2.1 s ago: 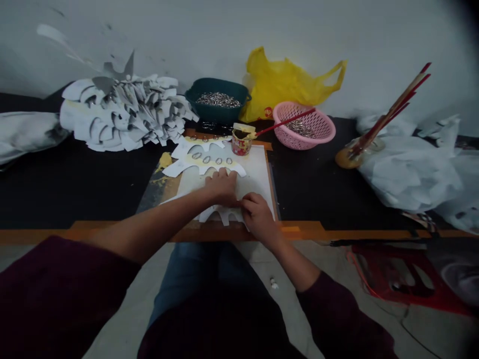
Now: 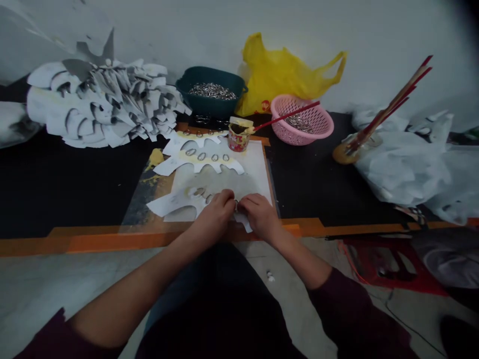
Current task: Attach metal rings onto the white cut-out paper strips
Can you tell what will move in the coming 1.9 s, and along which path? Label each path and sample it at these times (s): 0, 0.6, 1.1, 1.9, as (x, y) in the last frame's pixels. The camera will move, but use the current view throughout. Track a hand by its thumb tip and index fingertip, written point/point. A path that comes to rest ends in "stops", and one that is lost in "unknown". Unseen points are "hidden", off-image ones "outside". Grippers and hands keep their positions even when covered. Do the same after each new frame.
right hand: (245, 207)/(239, 212) (242, 209)/(241, 213) (242, 210)/(240, 214) (250, 216)/(239, 215)

